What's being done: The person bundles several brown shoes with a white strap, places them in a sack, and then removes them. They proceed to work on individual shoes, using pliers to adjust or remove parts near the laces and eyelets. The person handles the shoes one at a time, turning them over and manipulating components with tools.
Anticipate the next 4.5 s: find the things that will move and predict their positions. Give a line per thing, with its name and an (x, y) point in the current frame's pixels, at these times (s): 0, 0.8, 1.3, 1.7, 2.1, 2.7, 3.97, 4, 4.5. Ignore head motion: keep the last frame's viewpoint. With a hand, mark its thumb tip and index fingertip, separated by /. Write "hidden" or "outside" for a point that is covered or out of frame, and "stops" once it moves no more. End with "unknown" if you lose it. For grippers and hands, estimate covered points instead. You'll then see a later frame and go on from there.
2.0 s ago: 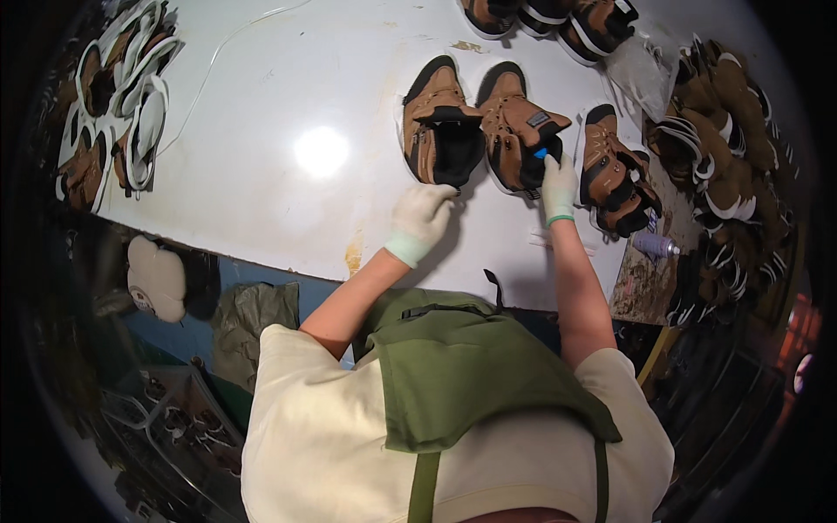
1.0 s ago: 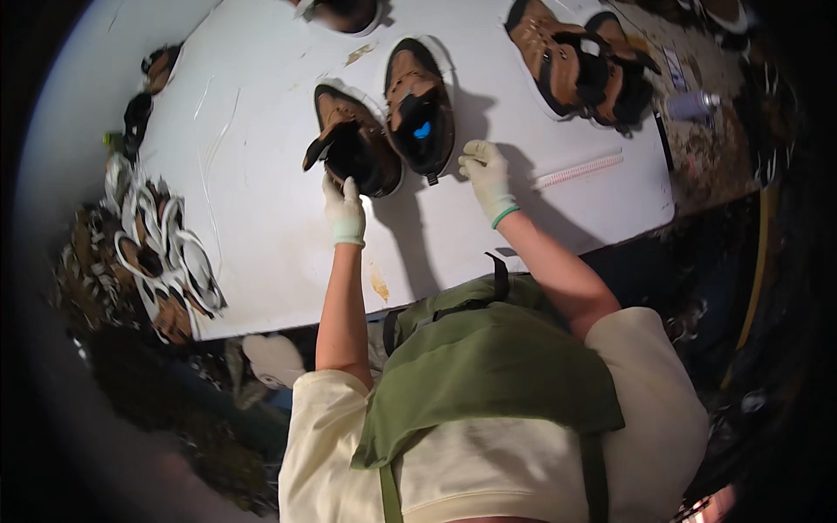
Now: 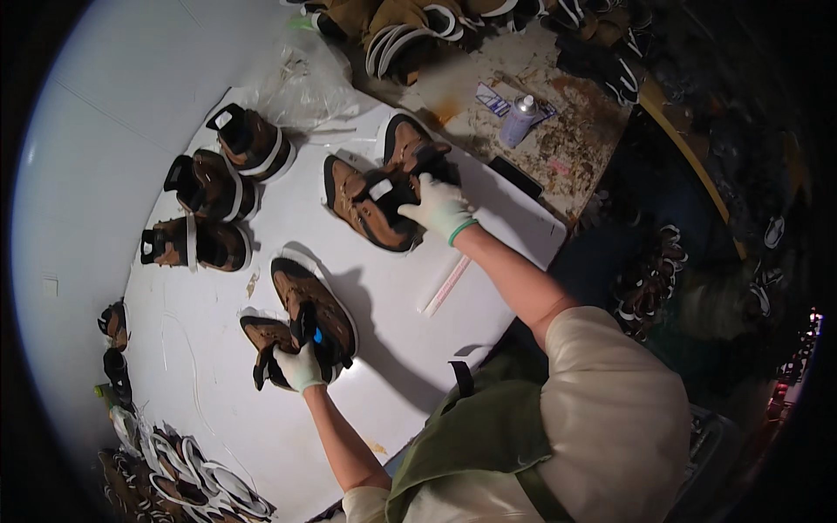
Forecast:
brown high-top shoe: (269, 346) (279, 342) (285, 267) (292, 199) outside (535, 37) (512, 50) stops
brown high-top shoe with blue sticker: (315, 311) (330, 310) (343, 242) (366, 185) (549, 10) (571, 70) (545, 66) stops
brown high-top shoe with white label: (370, 205) (361, 214) (470, 137) (608, 117) (620, 107) (618, 84) (577, 75) stops
brown high-top shoe: (418, 154) (405, 153) (537, 83) (643, 115) (651, 112) (650, 98) (607, 85) stops
left hand: (305, 338)/(276, 344) (308, 344)/(294, 349) (319, 288)/(293, 273) (331, 242)/(314, 230) (500, 21)/(488, 6) (554, 60)/(541, 46) (511, 48)/(497, 46) (507, 49)/(494, 47) (386, 213)/(384, 213)
right hand: (404, 211)/(426, 183) (406, 217)/(414, 191) (539, 167)/(555, 144) (638, 155)/(650, 145) (646, 140)/(660, 135) (630, 111)/(645, 111) (594, 96)/(600, 99) (591, 99)/(595, 101) (533, 97)/(529, 92)

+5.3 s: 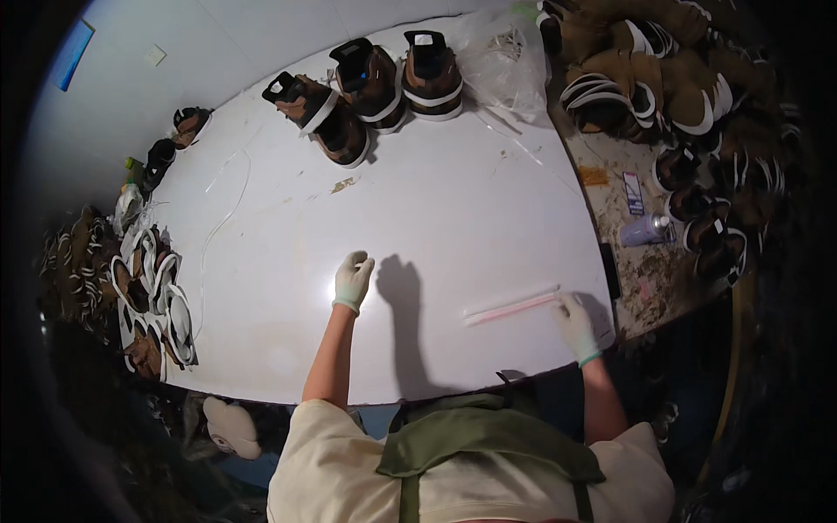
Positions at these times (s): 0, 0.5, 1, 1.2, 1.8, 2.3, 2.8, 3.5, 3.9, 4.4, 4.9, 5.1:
bundle of brown shoes: hidden hidden hidden hidden (593, 441) (593, 441) (593, 441) (604, 431) (592, 433) (590, 424) (602, 427) (612, 430)
pair of pink and white sticks: (513, 306) (513, 306) (513, 306) (513, 306) (513, 306) (513, 306) (513, 306) (513, 306) (513, 306) (513, 306) (513, 306) (537, 261)
left hand: (369, 259)/(364, 253) (379, 225)/(368, 214) (338, 166)/(326, 140) (341, 154)/(334, 133) (374, 170)/(368, 153) (484, 270)/(498, 255) (498, 242)/(500, 209) (490, 309)/(466, 283) (530, 339)/(521, 316) (512, 346)/(509, 325) (514, 325)/(504, 315) (507, 300)/(500, 293)
right hand: (554, 308)/(557, 297) (500, 378)/(503, 368) (478, 405)/(485, 395) (447, 432)/(455, 426) (452, 439)/(455, 435) (489, 472)/(481, 477) (592, 456)/(585, 455) (623, 425)/(623, 425) (610, 410)/(603, 409) (604, 401)/(599, 401) (617, 423)/(607, 425) (627, 445)/(622, 450)

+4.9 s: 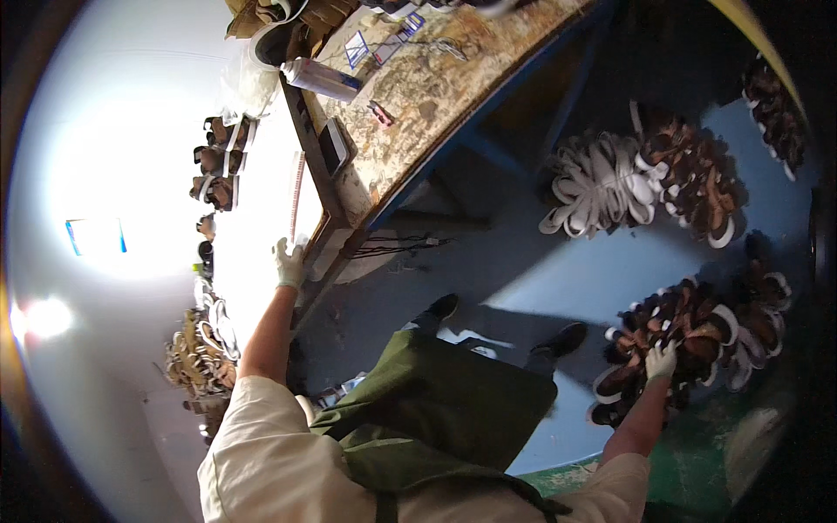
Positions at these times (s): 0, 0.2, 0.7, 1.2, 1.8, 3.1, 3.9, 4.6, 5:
bundle of brown shoes: (664, 350) (650, 360) (160, 356) (182, 292) (212, 294) (241, 289) (253, 284) (217, 284) (207, 294)
white strap: hidden hidden hidden (170, 271) (199, 287) (237, 280) (243, 261) hidden hidden
left hand: (302, 246)/(291, 242) (307, 229)/(305, 225) (263, 291)/(276, 261) (201, 319)/(206, 303) (215, 326)/(217, 325) (228, 316)/(222, 314) (229, 310)/(222, 304) (224, 308)/(230, 305) (242, 300)/(244, 294)
right hand: (675, 341)/(666, 346) (671, 389)/(662, 398) (136, 427)/(161, 443) (159, 281)/(164, 285) (213, 301)/(212, 299) (261, 248)/(265, 250) (266, 224)/(274, 227) (199, 244)/(203, 245) (161, 293)/(171, 288)

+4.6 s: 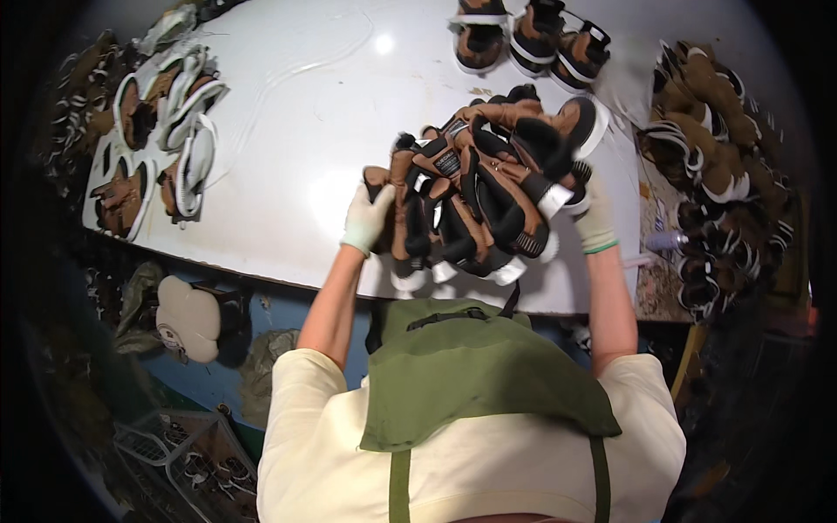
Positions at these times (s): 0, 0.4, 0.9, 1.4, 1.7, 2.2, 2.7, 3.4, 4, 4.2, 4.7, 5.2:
bundle of brown shoes: (481, 186) (437, 158) (404, 222) (393, 221) (397, 222) (422, 206) stops
white strap: hidden hidden hidden (376, 181) (375, 180) (371, 172) (386, 155) (426, 152) (383, 135) (383, 140) (407, 161) (422, 155)
left hand: (396, 190)/(389, 183) (422, 203)/(436, 201) (425, 269)/(432, 253) (300, 242)/(298, 234) (346, 189)/(341, 179) (371, 190)/(365, 173) (391, 177)/(390, 161) (428, 159)/(428, 157) (352, 57)/(350, 87) outside/(145, 34) (402, 175)/(410, 162) (412, 149)/(415, 154)
right hand: (584, 176)/(569, 167) (457, 65)/(437, 74) (342, 212)/(340, 205) (409, 235)/(404, 221) (403, 169)/(397, 160) (376, 171)/(380, 182) (390, 136)/(403, 153) (421, 172)/(425, 178) (419, 171)/(426, 169) (415, 169)/(425, 168) (429, 171)/(428, 166) (434, 163)/(430, 158)

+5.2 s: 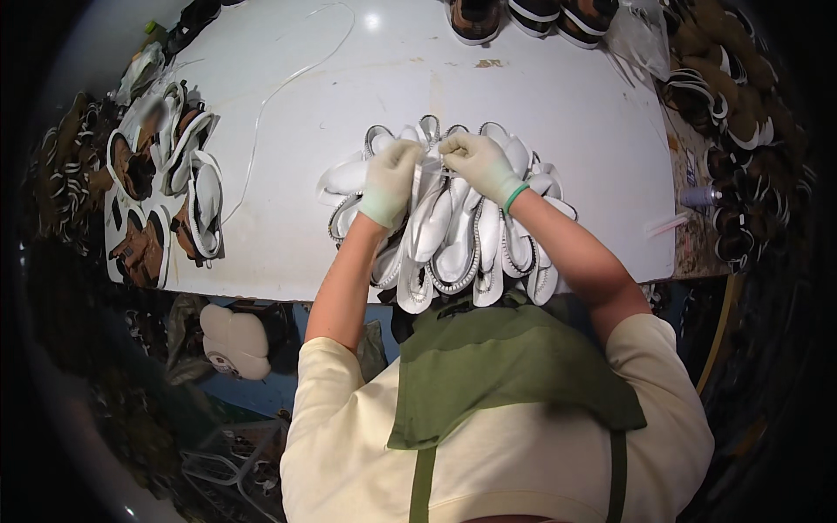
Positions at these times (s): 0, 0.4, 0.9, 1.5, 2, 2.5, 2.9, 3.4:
bundle of brown shoes: (447, 213) (447, 213) (447, 213) (414, 200) (424, 170) (407, 98) (396, 199) (397, 200)
white strap: (430, 157) (406, 176) (556, 146) hidden hidden hidden (403, 216) (399, 195)
left hand: (418, 153)/(423, 157) (375, 145)/(374, 158) (280, 155)/(285, 144) (297, 209)/(309, 214) (336, 197)/(320, 175) (323, 163)/(294, 129) (286, 232)/(268, 225) (225, 237)/(221, 227)
right hand: (445, 159)/(440, 153) (430, 180)/(437, 167) (575, 110)/(578, 128) (510, 148)/(493, 163) (516, 156)/(501, 156) (530, 127)/(527, 107) (515, 213)/(502, 197) (548, 190)/(546, 172)

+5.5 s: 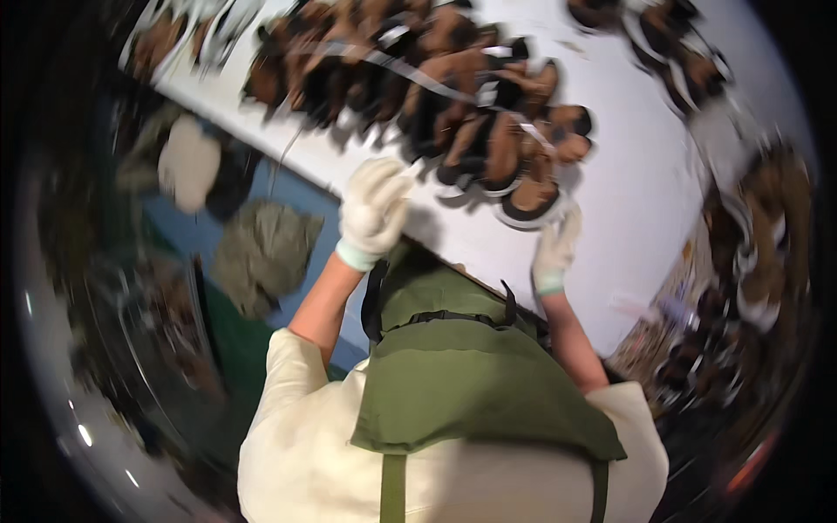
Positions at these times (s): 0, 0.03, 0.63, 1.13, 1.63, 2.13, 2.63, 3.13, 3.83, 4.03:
bundle of brown shoes: (418, 85) (418, 85) (418, 85) (418, 85) (418, 85) (418, 85) (433, 105) (395, 133) stops
brown shoe with black and white toe: (543, 177) (543, 177) (543, 177) (543, 177) (543, 177) (543, 177) (545, 156) (597, 237) (534, 296) (548, 268)
brown shoe with black heel loop: (494, 137) (494, 137) (494, 137) (494, 137) (494, 137) (494, 137) (508, 135) (511, 123) (538, 180) (538, 180)
left hand: (407, 199)/(407, 176) (372, 217)/(369, 201) (421, 295)/(418, 282) (421, 290)/(418, 286) (458, 249)/(455, 247) (341, 225)/(342, 218) (500, 196)/(524, 178) (505, 168)/(513, 155) (514, 271)/(549, 210) (537, 260)/(553, 225)
right hand: (542, 220)/(567, 202) (541, 234)/(563, 213) (533, 257)/(526, 238) (525, 268)/(523, 255) (512, 275)/(507, 257) (489, 282)/(492, 259) (519, 185)/(569, 169) (619, 265)/(627, 236) (587, 303)/(584, 259) (620, 256)/(616, 227)

